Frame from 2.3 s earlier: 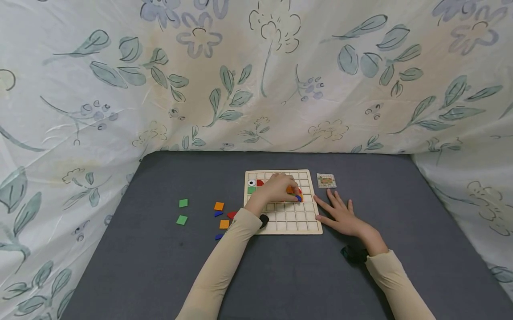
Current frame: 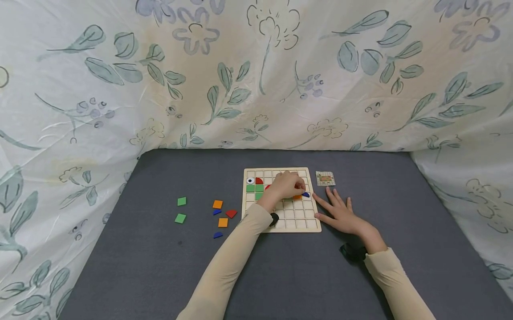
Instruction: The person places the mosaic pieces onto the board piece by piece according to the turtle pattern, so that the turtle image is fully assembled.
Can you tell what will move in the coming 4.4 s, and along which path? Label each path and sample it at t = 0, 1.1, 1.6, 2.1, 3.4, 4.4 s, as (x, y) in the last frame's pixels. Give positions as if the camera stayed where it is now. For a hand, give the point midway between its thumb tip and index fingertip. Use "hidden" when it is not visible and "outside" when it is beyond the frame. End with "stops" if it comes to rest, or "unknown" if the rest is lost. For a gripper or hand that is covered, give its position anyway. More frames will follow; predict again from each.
left hand: (307, 193) (308, 194) (307, 194) (303, 190) (260, 191) (234, 207)

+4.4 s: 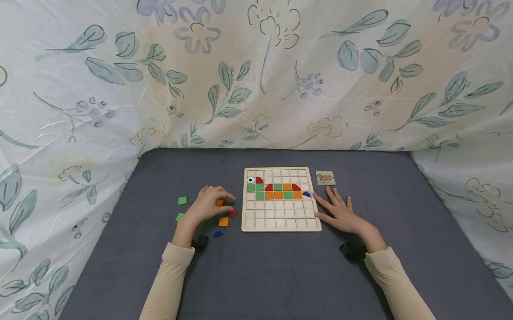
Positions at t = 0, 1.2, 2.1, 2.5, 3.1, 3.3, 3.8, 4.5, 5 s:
red quarter-circle tile: (232, 212) (235, 211) (233, 211) (233, 211) (235, 207) (241, 207) (255, 206) (260, 204) (259, 203)
left hand: (235, 206) (239, 212) (236, 214) (234, 214) (238, 210) (244, 211) (257, 208) (263, 206) (263, 206)

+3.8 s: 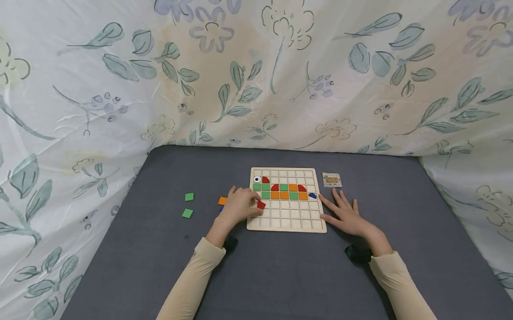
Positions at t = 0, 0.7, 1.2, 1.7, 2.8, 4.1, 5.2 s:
left hand: (264, 208) (270, 205) (270, 205) (265, 203) (264, 200) (230, 197) (226, 199)

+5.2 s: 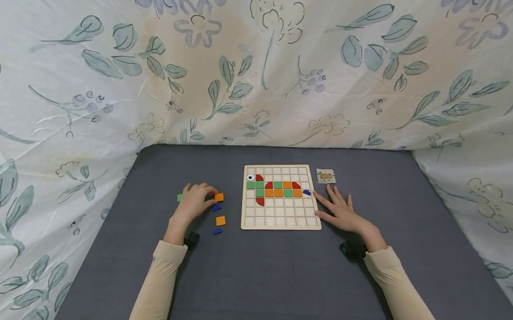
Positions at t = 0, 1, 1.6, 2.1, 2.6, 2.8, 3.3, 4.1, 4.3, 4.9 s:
orange square tile: (219, 197) (245, 196) (262, 200) (269, 202) stops
left hand: (219, 199) (245, 198) (263, 202) (270, 203) (271, 204) (270, 204) (267, 206) (214, 201) (201, 201) (185, 202)

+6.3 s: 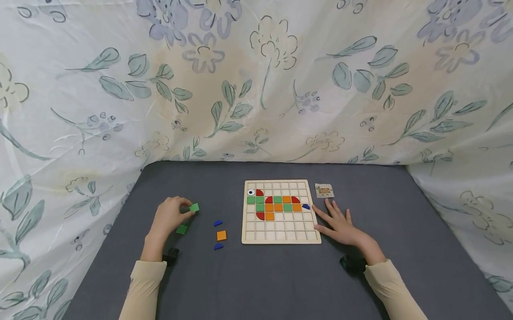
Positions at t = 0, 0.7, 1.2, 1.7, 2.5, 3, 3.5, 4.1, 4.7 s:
green square tile: (194, 208) (230, 209) (254, 212) (271, 215) (279, 215) stops
left hand: (193, 211) (230, 212) (255, 214) (272, 217) (280, 216) (281, 216) (275, 216) (258, 220) (236, 222)

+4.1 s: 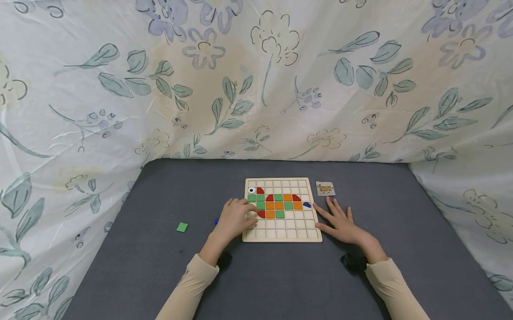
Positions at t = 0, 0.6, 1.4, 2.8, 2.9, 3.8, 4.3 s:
orange square tile: (222, 234) (222, 234) (223, 233) (242, 222) (247, 221) (279, 213) (287, 213)
left hand: (259, 218) (237, 220) (223, 233) (243, 225) (248, 224) (281, 215) (289, 215)

